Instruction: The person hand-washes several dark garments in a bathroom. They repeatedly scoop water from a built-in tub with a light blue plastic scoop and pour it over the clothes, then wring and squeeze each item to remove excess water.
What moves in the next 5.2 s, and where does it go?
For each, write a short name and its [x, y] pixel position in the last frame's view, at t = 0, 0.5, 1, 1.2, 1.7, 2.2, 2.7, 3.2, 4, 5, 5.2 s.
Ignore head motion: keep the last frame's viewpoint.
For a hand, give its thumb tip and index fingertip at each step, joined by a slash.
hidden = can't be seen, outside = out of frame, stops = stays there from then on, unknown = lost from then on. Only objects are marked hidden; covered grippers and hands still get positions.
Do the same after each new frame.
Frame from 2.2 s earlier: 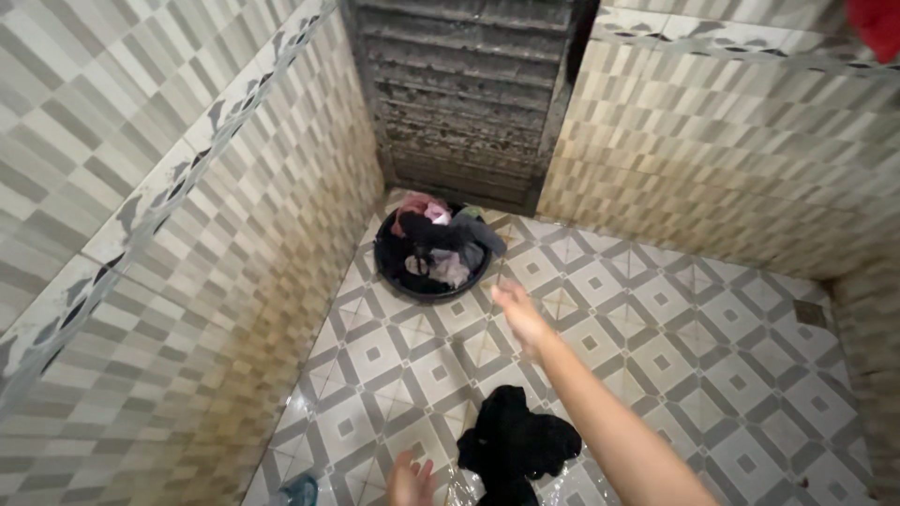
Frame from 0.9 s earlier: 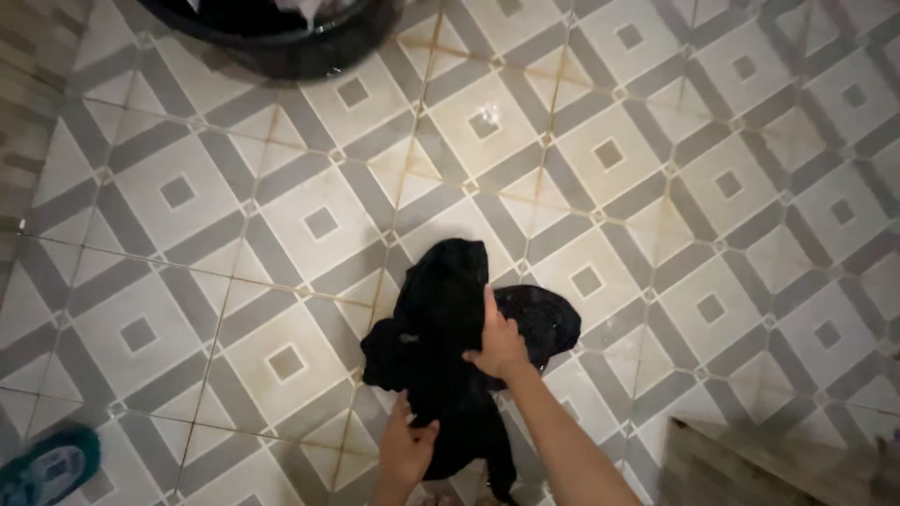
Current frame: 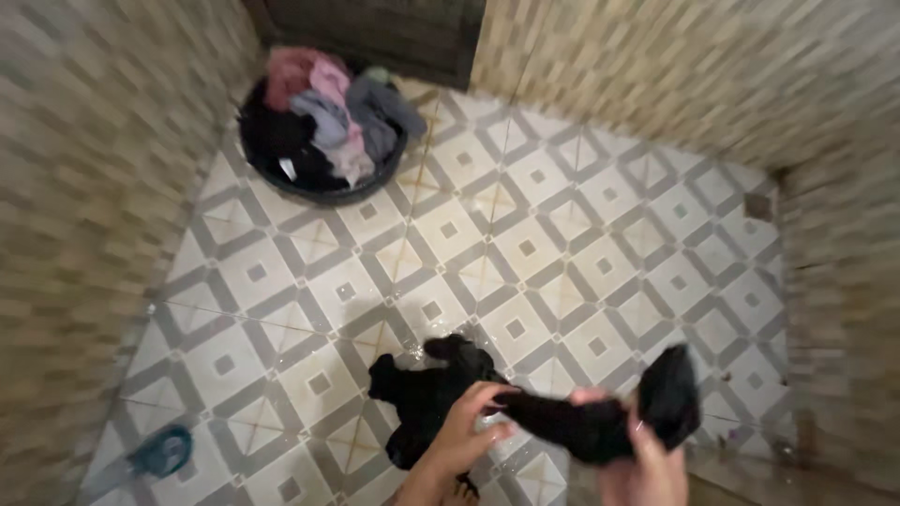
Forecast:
sheer black cloth: [598, 422] outside outside [834, 501] outside outside outside outside outside outside outside
left hand: [511, 419]/[514, 393] [517, 225]/[525, 199] [536, 178]/[517, 140] [511, 209]/[509, 168] [319, 288]/[325, 269] [307, 285]/[284, 272] [287, 78]/[382, 86] [517, 261]/[533, 182] [628, 407]/[630, 395] [691, 392]/[700, 403] [730, 417]/[735, 428]
right hand: [635, 415]/[622, 395] outside outside outside unknown

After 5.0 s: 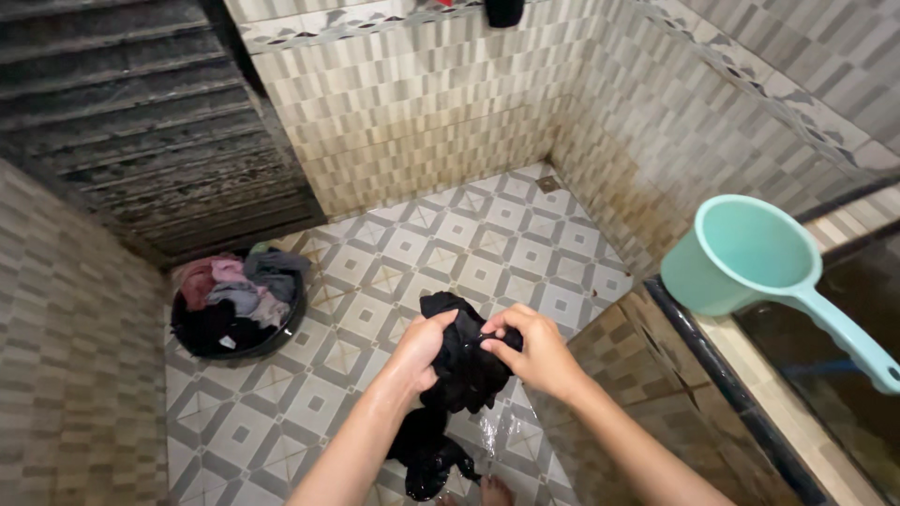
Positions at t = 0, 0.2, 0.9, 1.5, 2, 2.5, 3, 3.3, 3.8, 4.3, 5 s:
sheer black cloth: [467, 358] [476, 360] [530, 386] [669, 424] [697, 476] [697, 481] [674, 472] [670, 478] [673, 487] [666, 476] [652, 476]
left hand: [454, 310]/[465, 312] [469, 309]/[479, 312] [529, 328]/[538, 331] [655, 433]/[650, 416] [705, 458]/[712, 442] [695, 457]/[707, 441] [671, 467]/[682, 449] [674, 467]/[685, 453] [670, 469]/[686, 454] [661, 465]/[677, 449] [651, 464]/[665, 451]
right hand: [486, 346]/[489, 331] [499, 347]/[503, 335] [554, 365]/[555, 367] [701, 413]/[703, 414] outside outside outside outside outside outside outside

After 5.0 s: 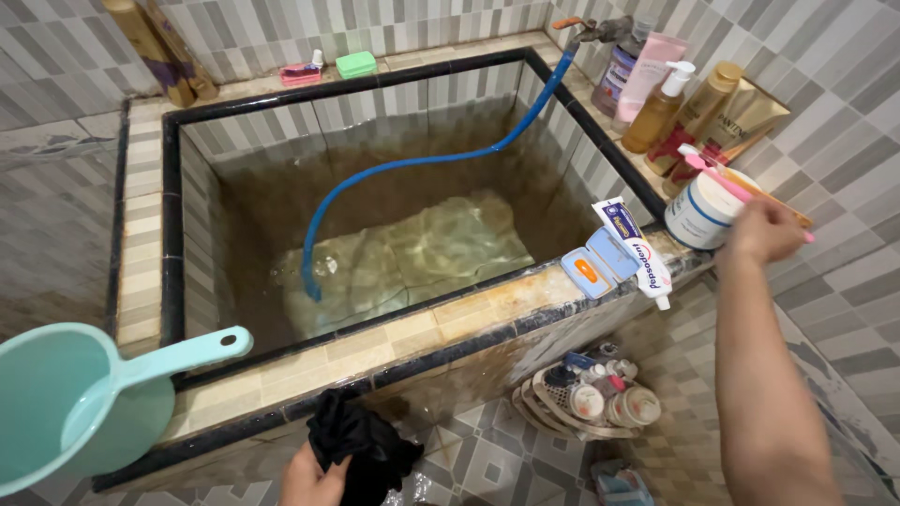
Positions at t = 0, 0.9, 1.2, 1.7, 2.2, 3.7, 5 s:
sheer black cloth: [363, 447] outside outside outside outside outside outside
light blue plastic scoop: [70, 408] [70, 408] [70, 408] [70, 408] [70, 408] outside outside
left hand: [350, 446]/[346, 423] outside outside outside outside outside outside
right hand: [760, 199]/[760, 195] outside outside unknown

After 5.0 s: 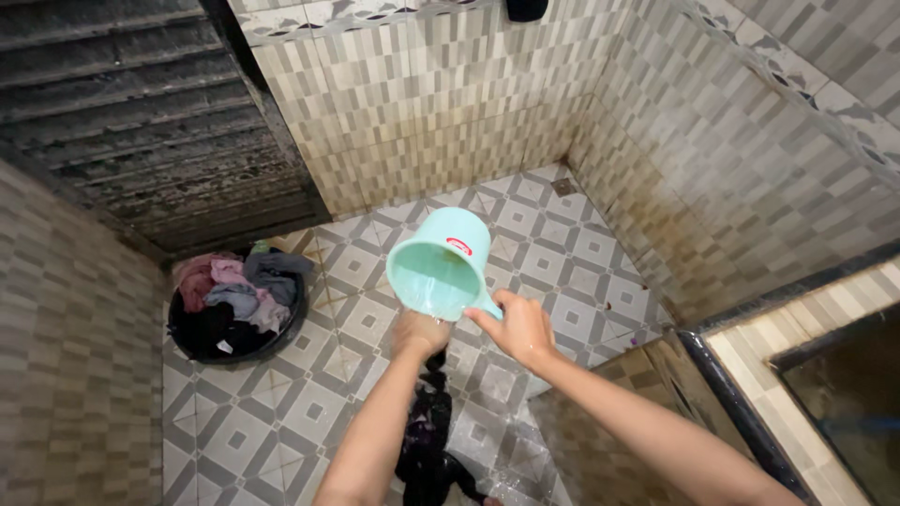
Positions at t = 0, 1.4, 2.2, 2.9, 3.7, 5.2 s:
sheer black cloth: [429, 401] [498, 372] [445, 392] [477, 378] [561, 388] [513, 376]
light blue plastic scoop: [442, 264] outside [480, 259] [831, 224] outside [857, 358]
left hand: [455, 319]/[433, 306] [517, 318]/[519, 297] [474, 346]/[473, 335] [502, 338]/[501, 320] [582, 348]/[586, 330] [480, 336]/[472, 336]
right hand: [466, 313]/[496, 312] outside [488, 306]/[493, 319] [765, 320]/[792, 313] outside [520, 329]/[521, 316]

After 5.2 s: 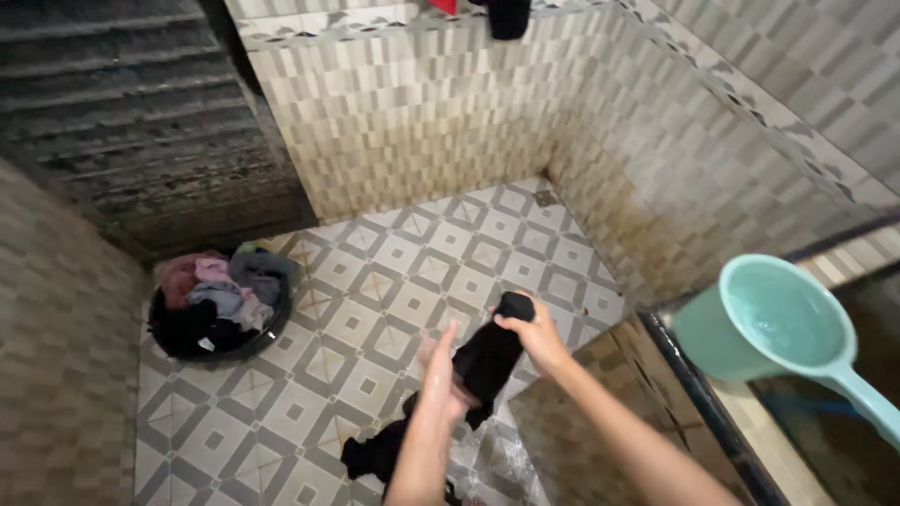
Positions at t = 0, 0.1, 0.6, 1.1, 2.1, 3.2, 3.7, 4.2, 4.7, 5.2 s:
sheer black cloth: [488, 358] [492, 344] [523, 396] [485, 341] [542, 345] [500, 304] [520, 319] [446, 365] [232, 292] [222, 325]
left hand: [457, 321]/[451, 325] [483, 335]/[492, 342] [444, 350]/[459, 348] [454, 327]/[484, 320] [565, 360]/[554, 337] [488, 280]/[478, 274] [589, 370]/[564, 352] [455, 365]/[431, 351] [314, 471]/[276, 482] [401, 484]/[371, 490]
right hand: [495, 314]/[496, 303] [495, 323]/[503, 319] [567, 393]/[580, 397] [494, 342]/[497, 278] [495, 309]/[487, 320] [519, 275]/[517, 283] [486, 314]/[488, 309] [465, 351]/[446, 362] [282, 261]/[292, 268] [436, 431]/[441, 419]

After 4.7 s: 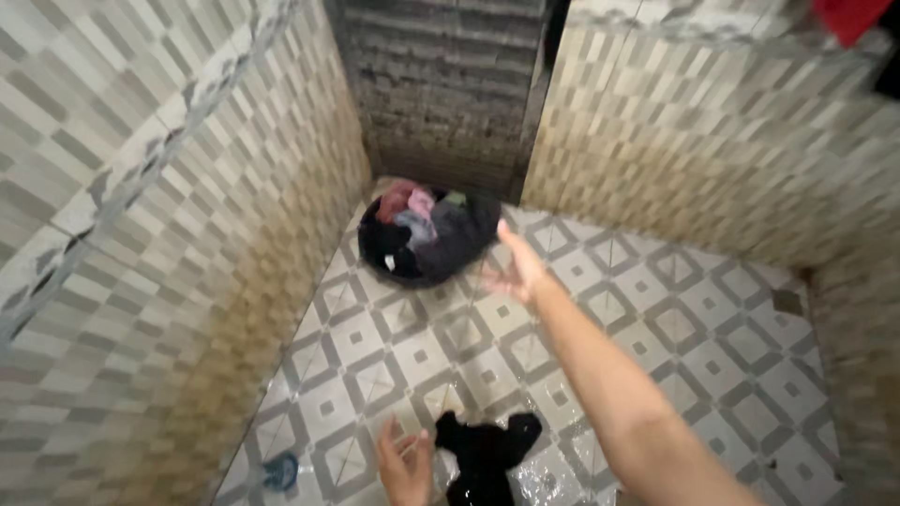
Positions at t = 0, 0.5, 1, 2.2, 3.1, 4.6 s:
sheer black cloth: [457, 236] [432, 256] stops
black garment: [484, 453] [484, 453] [488, 458] [597, 398] [748, 488] [779, 499]
left hand: [424, 434]/[391, 418] [467, 492]/[438, 474] [470, 485]/[471, 463] [481, 309]/[480, 290] [874, 366]/[854, 361] [634, 391]/[634, 359]
right hand: [505, 232]/[503, 241] [526, 472]/[536, 463] [516, 481]/[521, 464] [775, 349]/[771, 329] [681, 430]/[693, 384] [884, 426]/outside

